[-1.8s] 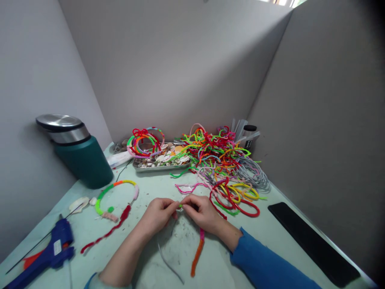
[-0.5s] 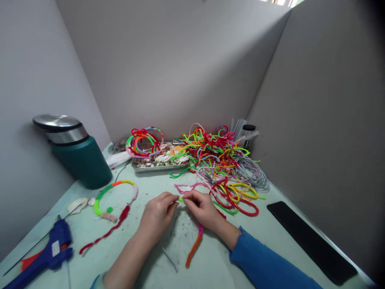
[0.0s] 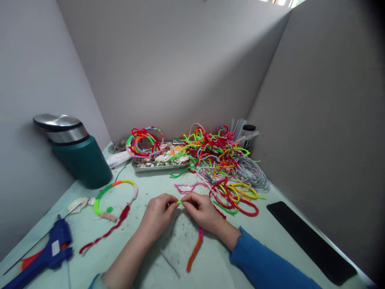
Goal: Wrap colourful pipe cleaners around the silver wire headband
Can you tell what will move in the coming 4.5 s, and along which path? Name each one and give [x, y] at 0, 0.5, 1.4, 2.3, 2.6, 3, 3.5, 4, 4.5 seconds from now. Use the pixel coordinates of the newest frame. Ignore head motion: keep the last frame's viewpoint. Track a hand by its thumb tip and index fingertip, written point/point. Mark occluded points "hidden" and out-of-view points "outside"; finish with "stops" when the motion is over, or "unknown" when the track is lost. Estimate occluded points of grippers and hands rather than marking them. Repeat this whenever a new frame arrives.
partly wrapped silver wire headband: [181, 203] [181, 204] [176, 194] [177, 196] [178, 198] [178, 197] [177, 199] [181, 203] [180, 203]
left hand: [176, 203]/[179, 204] [178, 203]/[179, 207] [170, 195]/[171, 196] [171, 196]/[170, 199] [173, 196]/[171, 202] [174, 196]/[173, 201] [172, 198]/[172, 204] [174, 200]/[175, 204] [173, 201]/[175, 205]
right hand: [186, 204]/[181, 205] [185, 204]/[181, 205] [186, 199]/[182, 196] [187, 198]/[182, 196] [187, 202]/[182, 198] [188, 199]/[183, 197] [187, 200]/[182, 198] [218, 172]/[218, 172] [226, 164]/[225, 165]

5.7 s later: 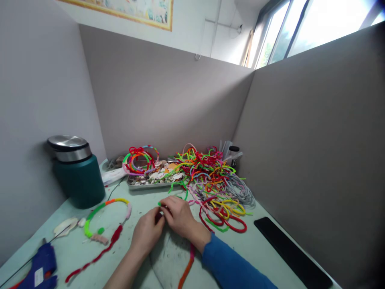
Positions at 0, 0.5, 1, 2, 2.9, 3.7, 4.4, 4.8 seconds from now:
long green pipe cleaner: hidden hidden [218, 182] [174, 196] [185, 214] [179, 193] [182, 199] [167, 204]
bent green pipe cleaner: [168, 204] [170, 191] stops
left hand: [161, 216]/[164, 215] [163, 215]/[165, 215] [165, 217]/[167, 220] [173, 213]/[173, 219] [183, 249]/[186, 259] [161, 205]/[169, 206] [160, 206]/[159, 204] [163, 206]/[162, 205]
right hand: [163, 210]/[158, 204] [205, 189]/[204, 191] [215, 169]/[216, 173] [176, 190]/[175, 193] [183, 191]/[182, 189] [198, 179]/[199, 182] [204, 176]/[206, 173] [166, 207]/[165, 204]

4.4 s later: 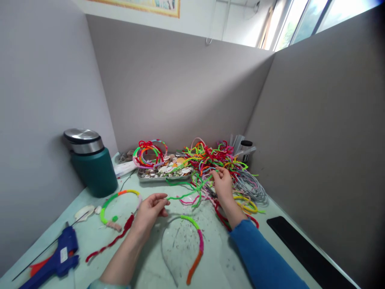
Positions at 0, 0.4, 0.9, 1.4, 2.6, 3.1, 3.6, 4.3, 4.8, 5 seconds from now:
long green pipe cleaner: [190, 193] [175, 198] [172, 198] [170, 201] [171, 201] [172, 199] [174, 202] stops
left hand: [169, 199]/[167, 197] [171, 200]/[170, 198] [172, 202]/[172, 202] [171, 203]/[168, 204] [165, 205]/[168, 209] [170, 199]/[170, 206] [173, 204]/[166, 214] [169, 206]/[171, 211] [165, 204]/[167, 206] [169, 207]/[171, 209]
right hand: [213, 171]/[215, 168] [174, 200]/[174, 197] [177, 201]/[175, 203] [176, 204]/[174, 206] [177, 202]/[176, 203] [179, 199]/[176, 202] [178, 202]/[177, 203] [175, 206]/[174, 206] [179, 202]/[178, 203] [177, 204]/[177, 206]

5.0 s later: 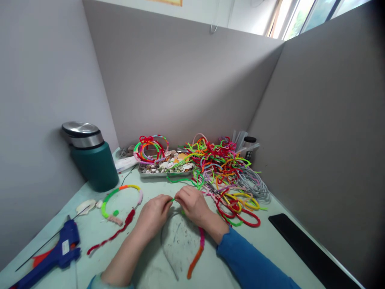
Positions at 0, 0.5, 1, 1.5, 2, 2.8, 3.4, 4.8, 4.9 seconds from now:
left hand: [170, 203]/[172, 204] [166, 200]/[168, 198] [166, 199]/[167, 202] [161, 196]/[162, 201] [166, 201]/[168, 204] [170, 202]/[173, 202] [171, 200]/[173, 204] [169, 197]/[172, 198] [169, 197]/[171, 197]
right hand: [179, 199]/[178, 201] [182, 194]/[179, 195] [181, 195]/[180, 197] [184, 193]/[181, 194] [180, 197]/[178, 195] [177, 201]/[176, 202] [177, 201]/[174, 198] [183, 197]/[181, 202] [183, 197]/[182, 202]

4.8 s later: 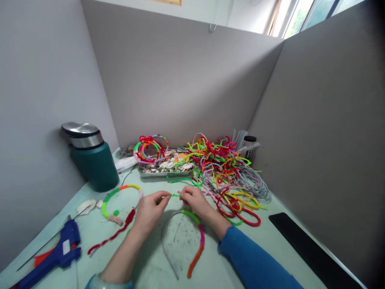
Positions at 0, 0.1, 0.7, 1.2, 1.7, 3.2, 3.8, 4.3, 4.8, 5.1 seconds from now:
long green pipe cleaner: [174, 195] [175, 196] [173, 197] [173, 198] [177, 201] [177, 192] [180, 192] [172, 189] [162, 190] [152, 190]
left hand: [170, 197]/[172, 197] [169, 196]/[171, 197] [174, 197]/[172, 205] [171, 197]/[172, 202] [175, 203]/[178, 205] [170, 198]/[173, 203] [167, 198]/[170, 203] [159, 194]/[160, 197] [149, 190]/[148, 183] [171, 200]/[178, 192]
right hand: [183, 196]/[181, 201] [184, 196]/[182, 201] [178, 199]/[173, 198] [177, 200]/[176, 202] [182, 192]/[185, 201] [190, 184]/[191, 188] [209, 175]/[209, 177] [212, 174]/[213, 175] [195, 181]/[196, 183] [180, 200]/[180, 204]

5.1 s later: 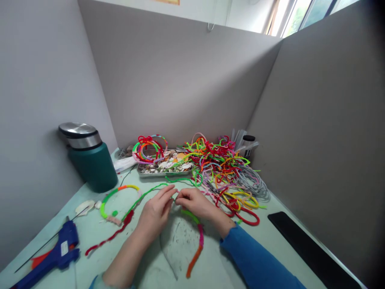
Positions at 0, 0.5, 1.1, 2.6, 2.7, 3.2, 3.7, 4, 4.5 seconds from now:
partly wrapped silver wire headband: [182, 212] [182, 211] [178, 204] [176, 195] [178, 196] [179, 196] [176, 204] stops
long green pipe cleaner: [152, 190] [147, 190] [146, 190] [148, 187] [149, 185] [147, 188] [152, 171] [149, 171] [193, 171]
left hand: [170, 200]/[178, 192] [172, 204]/[175, 207] [170, 196]/[171, 199] [173, 198]/[176, 197] [174, 198]/[178, 197] [171, 195]/[171, 204] [174, 200]/[173, 205] [174, 199]/[173, 204] [172, 204]/[175, 202]
right hand: [179, 200]/[180, 204] [181, 207]/[181, 206] [182, 205]/[181, 206] [178, 194]/[180, 197] [178, 195]/[181, 198] [182, 193]/[184, 197] [177, 204]/[178, 207] [175, 206]/[177, 209] [175, 203]/[177, 205]

